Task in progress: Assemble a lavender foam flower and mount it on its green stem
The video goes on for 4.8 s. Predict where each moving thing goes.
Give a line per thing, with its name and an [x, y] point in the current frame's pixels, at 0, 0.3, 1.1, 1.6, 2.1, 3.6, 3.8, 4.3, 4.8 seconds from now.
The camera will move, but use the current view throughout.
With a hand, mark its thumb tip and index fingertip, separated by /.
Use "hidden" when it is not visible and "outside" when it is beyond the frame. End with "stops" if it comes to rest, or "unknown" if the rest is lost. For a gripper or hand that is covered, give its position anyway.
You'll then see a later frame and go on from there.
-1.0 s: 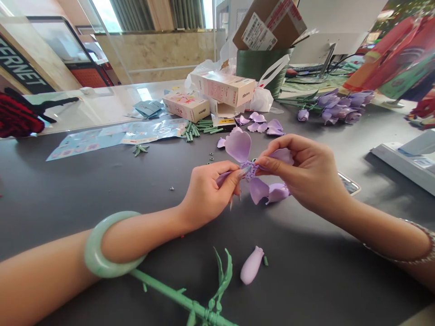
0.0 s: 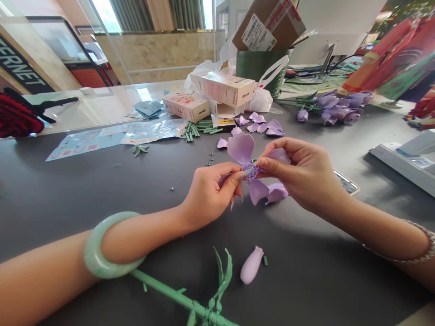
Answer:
lavender four-petal outer layer: [250, 170] [251, 168] [238, 154] [236, 152] [241, 155] [248, 160] [248, 161] stops
lavender inner flower head: [277, 193] [277, 193] [277, 193] [288, 171] [289, 155] [277, 159] stops
left hand: [244, 175]/[242, 192] [246, 173]/[241, 192] [236, 152]/[232, 178] [231, 149]/[233, 175] [238, 153]/[239, 177] [246, 162]/[248, 186] [247, 164]/[249, 185] stops
right hand: [254, 163]/[263, 161] [255, 159]/[261, 157] [282, 209]/[269, 187] [291, 179]/[280, 174] [273, 171]/[272, 139] [264, 171]/[262, 149] [262, 171]/[263, 151] [262, 173]/[265, 155] [263, 171]/[268, 159]

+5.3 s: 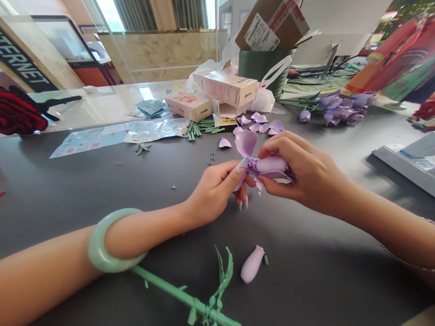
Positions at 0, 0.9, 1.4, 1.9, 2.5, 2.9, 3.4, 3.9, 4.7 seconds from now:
lavender four-petal outer layer: [250, 165] [250, 168] [250, 169] [250, 170] [249, 166] [243, 170] [242, 170] [243, 170] [243, 173]
lavender inner flower head: [274, 167] [275, 167] [274, 169] [273, 171] [276, 169] [266, 173] [260, 171] [261, 172] [262, 167]
left hand: [252, 163]/[254, 188] [250, 162]/[250, 187] [251, 163]/[251, 188] [251, 164]/[255, 187] [232, 146]/[255, 177] [249, 156]/[254, 188] [254, 157]/[255, 188] [254, 156]/[255, 187] [250, 153]/[258, 192]
right hand: [259, 175]/[262, 167] [262, 173]/[267, 165] [260, 176]/[266, 168] [258, 179]/[266, 170] [261, 180]/[270, 162] [259, 180]/[259, 170] [255, 180]/[263, 166] [256, 179]/[267, 170] [254, 179]/[275, 170]

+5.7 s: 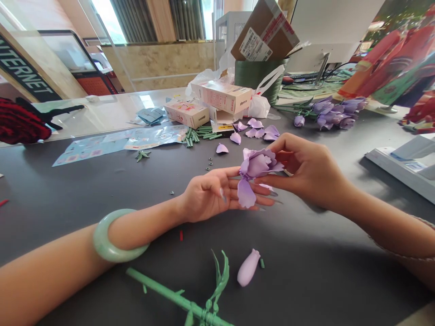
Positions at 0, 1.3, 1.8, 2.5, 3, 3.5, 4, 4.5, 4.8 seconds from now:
lavender inner flower head: [260, 164] [255, 174] [254, 177] [251, 188] [247, 188] [245, 186] [245, 181] [238, 173] [236, 172]
left hand: [224, 200]/[266, 175] [261, 196]/[259, 179] [260, 202]/[254, 181] [256, 208]/[252, 181] [260, 210]/[249, 184] [264, 208]/[248, 190] [260, 202]/[256, 173] [246, 192]/[245, 165] [245, 189]/[243, 166]
right hand: [255, 180]/[269, 166] [259, 178]/[258, 170] [258, 178]/[258, 173] [257, 185]/[248, 174] [253, 223]/[241, 170] [252, 199]/[240, 150] [256, 192]/[245, 156] [246, 189]/[244, 148] [254, 175]/[255, 144]

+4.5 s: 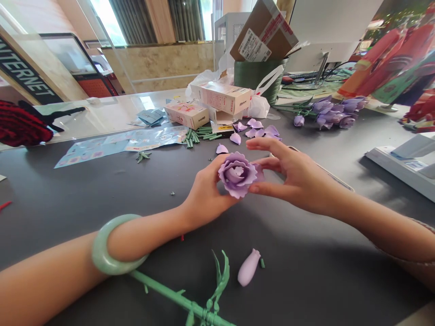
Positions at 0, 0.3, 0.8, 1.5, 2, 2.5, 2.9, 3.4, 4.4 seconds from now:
lavender four-petal outer layer: [240, 177] [238, 177] [233, 178] [218, 166] [242, 198] [248, 215] [230, 195] [238, 182] [263, 188]
lavender inner flower head: [237, 174] [236, 173] [233, 173] [217, 159] [244, 195] [251, 213] [230, 189] [243, 177] [254, 188]
left hand: [246, 192]/[244, 166] [244, 189]/[243, 167] [246, 189]/[239, 166] [242, 172]/[227, 163] [255, 211]/[247, 177] [263, 235]/[263, 196] [260, 212]/[237, 169] [245, 196]/[244, 165] [145, 169]/[144, 159]
right hand: [246, 190]/[243, 149] [253, 175]/[254, 144] [258, 175]/[255, 150] [267, 158]/[269, 143] [269, 156]/[273, 144] [328, 102]/[340, 89] [333, 106]/[347, 95] [258, 217]/[244, 152] [252, 203]/[247, 180]

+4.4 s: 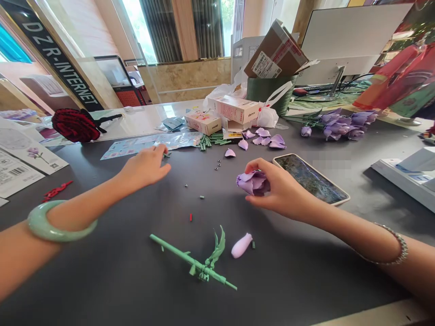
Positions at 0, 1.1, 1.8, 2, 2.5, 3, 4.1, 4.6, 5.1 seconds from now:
lavender four-petal outer layer: [258, 184] [250, 193] [236, 192] [231, 191] stops
lavender inner flower head: [251, 183] [244, 191] [238, 197] [236, 200] stops
green stem with leaves: [195, 263] [195, 263] [195, 263] [195, 263] [199, 251] [198, 216] [198, 218] [201, 219] [199, 222]
green star-shaped calyx: [166, 153] [183, 152] [239, 206] [241, 210] [239, 212] [244, 214] [240, 207] [238, 211] [232, 212]
left hand: [167, 163]/[166, 156] [192, 152]/[179, 163] [257, 192]/[230, 217] [239, 191]/[222, 217] [195, 256]/[180, 249] [190, 220]/[178, 230] [189, 219]/[181, 236] [192, 221]/[186, 236] [190, 223]/[188, 237]
right hand: [249, 196]/[245, 177] [239, 204]/[237, 183] [243, 207]/[242, 206] [242, 216]/[238, 211] [236, 219]/[234, 215] [244, 221]/[243, 214] [237, 211]/[236, 200] [241, 207]/[236, 215] [239, 213]/[230, 221]

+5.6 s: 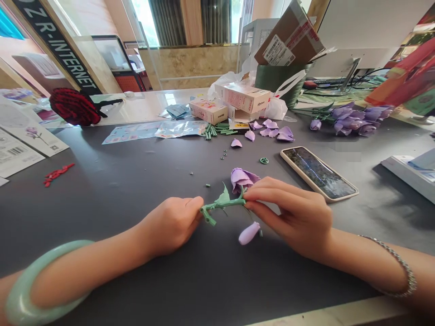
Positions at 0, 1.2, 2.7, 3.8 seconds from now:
green stem with leaves: [206, 208] [207, 211] [213, 230] [188, 223]
green star-shaped calyx: [243, 200] [244, 207] [245, 232] [269, 235]
left hand: [199, 208]/[196, 223] [200, 209]/[193, 224] [227, 246]/[213, 223] [209, 222]/[198, 229]
right hand: [250, 201]/[244, 207] [243, 213]/[243, 205] [240, 238]/[236, 235] [255, 235]/[254, 241]

